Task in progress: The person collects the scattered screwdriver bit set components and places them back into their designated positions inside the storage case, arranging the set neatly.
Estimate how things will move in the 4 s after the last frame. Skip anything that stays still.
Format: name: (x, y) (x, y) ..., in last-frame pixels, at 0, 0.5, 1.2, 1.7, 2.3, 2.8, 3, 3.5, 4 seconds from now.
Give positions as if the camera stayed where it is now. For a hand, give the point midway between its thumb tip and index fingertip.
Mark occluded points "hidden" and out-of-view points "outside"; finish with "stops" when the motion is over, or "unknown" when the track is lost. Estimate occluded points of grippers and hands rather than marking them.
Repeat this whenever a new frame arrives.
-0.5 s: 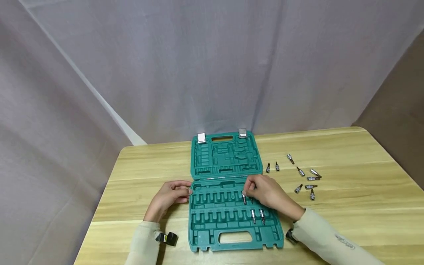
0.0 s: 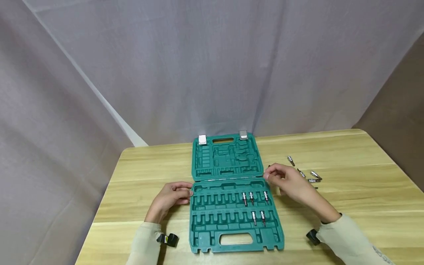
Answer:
chrome socket bit with dark tip: (299, 190) (299, 190) (299, 190) (300, 191) (299, 192) (286, 192) (280, 186) (266, 197) (253, 211)
right hand: (271, 175) (295, 177) (304, 191) (302, 194) (300, 192) (288, 186) (283, 183) (270, 192) (255, 205)

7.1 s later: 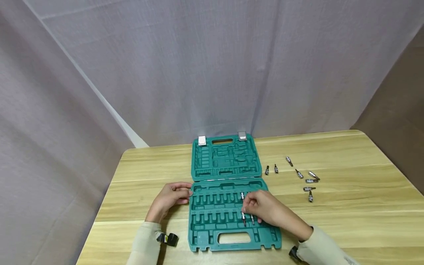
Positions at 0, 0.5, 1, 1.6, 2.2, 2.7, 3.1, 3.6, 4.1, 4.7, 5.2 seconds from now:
chrome socket bit with thick dark tip: (311, 180) (311, 180) (311, 180) (310, 180) (309, 180) (309, 177) (303, 175) (282, 187) (267, 193) (254, 198) (247, 198)
right hand: (250, 208) (265, 192) (293, 179) (315, 180) (313, 181) (313, 177) (307, 174) (285, 183) (271, 189) (260, 194) (253, 194)

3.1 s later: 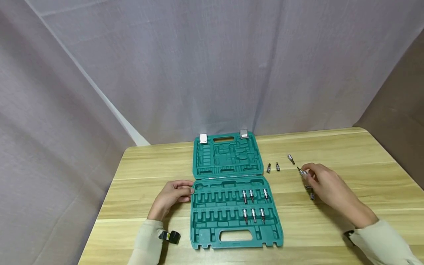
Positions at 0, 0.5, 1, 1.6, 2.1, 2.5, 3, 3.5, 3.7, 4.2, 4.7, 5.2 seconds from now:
chrome socket bit with thick dark tip: (305, 173) (283, 185) (268, 192) (256, 196) (249, 196) (243, 195) (239, 197) stops
right hand: (309, 172) (287, 181) (272, 187) (261, 192) (254, 192) (247, 191) (243, 192) (244, 192) (246, 191) (246, 191) (245, 191) (262, 174)

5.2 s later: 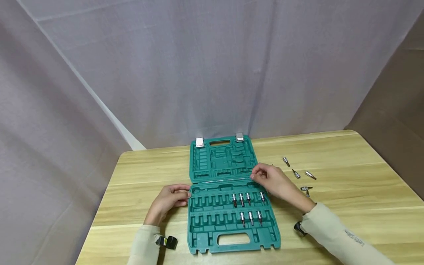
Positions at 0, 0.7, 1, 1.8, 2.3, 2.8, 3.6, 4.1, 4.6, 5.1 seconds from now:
chrome socket bit with dark tip: (286, 161) (286, 161) (286, 160) (285, 160) (282, 161) (274, 167) (256, 191) (246, 206) (234, 218) (235, 220)
right hand: (259, 176) (286, 158) (289, 158) (290, 160) (289, 162) (280, 166) (262, 186) (250, 201) (239, 214) (238, 214)

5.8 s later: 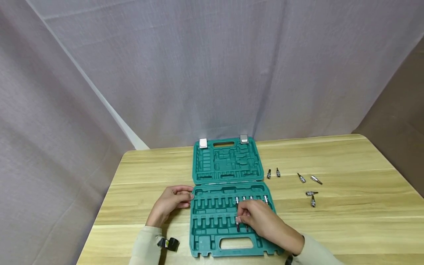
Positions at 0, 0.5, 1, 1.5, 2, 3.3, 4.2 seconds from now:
right hand: (244, 219) (245, 219) (244, 218) (256, 194) (275, 172) (281, 174) (280, 174)

